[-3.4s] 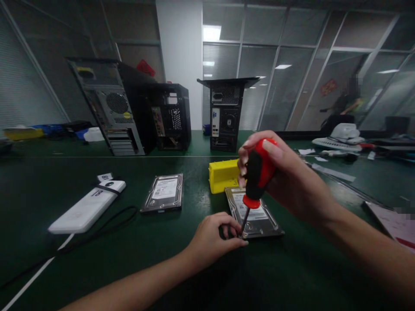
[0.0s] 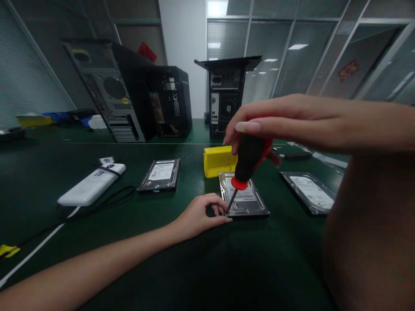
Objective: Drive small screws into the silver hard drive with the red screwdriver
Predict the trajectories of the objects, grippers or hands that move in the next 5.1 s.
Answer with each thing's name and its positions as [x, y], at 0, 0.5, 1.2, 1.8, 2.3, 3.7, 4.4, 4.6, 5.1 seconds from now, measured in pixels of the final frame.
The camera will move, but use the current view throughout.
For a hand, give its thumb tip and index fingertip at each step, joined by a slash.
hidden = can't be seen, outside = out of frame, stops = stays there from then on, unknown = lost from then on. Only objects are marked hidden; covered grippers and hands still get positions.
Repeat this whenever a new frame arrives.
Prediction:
red and black screwdriver: [244, 170] [244, 170] [236, 168] [235, 167] [235, 166] [236, 162] [236, 163] stops
right hand: [242, 129]/[224, 143] [247, 128]/[231, 153] [232, 142]/[225, 155] [239, 134]/[214, 150] [234, 138]/[217, 150] [214, 125]/[224, 141] [226, 131]/[230, 139] [232, 130]/[230, 138] [236, 127]/[224, 145]

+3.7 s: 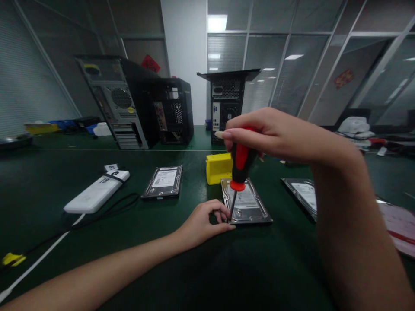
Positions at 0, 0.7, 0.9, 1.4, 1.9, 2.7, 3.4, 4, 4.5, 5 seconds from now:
right hand: [220, 139]/[228, 151] [230, 143]/[233, 150] [236, 143]/[233, 149] [240, 142]/[228, 157] [238, 158]/[223, 162] [237, 138]/[227, 158] [233, 155]/[229, 165] [229, 145]/[238, 161] [229, 139]/[234, 152] [222, 142]/[228, 148]

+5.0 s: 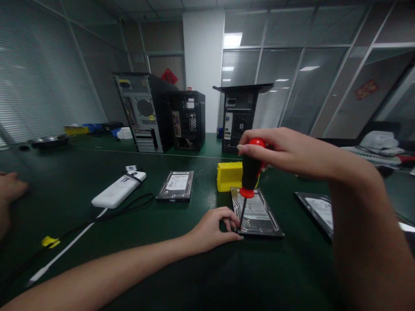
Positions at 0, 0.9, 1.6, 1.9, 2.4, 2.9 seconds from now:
right hand: [239, 153]/[243, 158] [244, 165]/[236, 159] [249, 169]/[237, 156] [254, 171]/[241, 157] stops

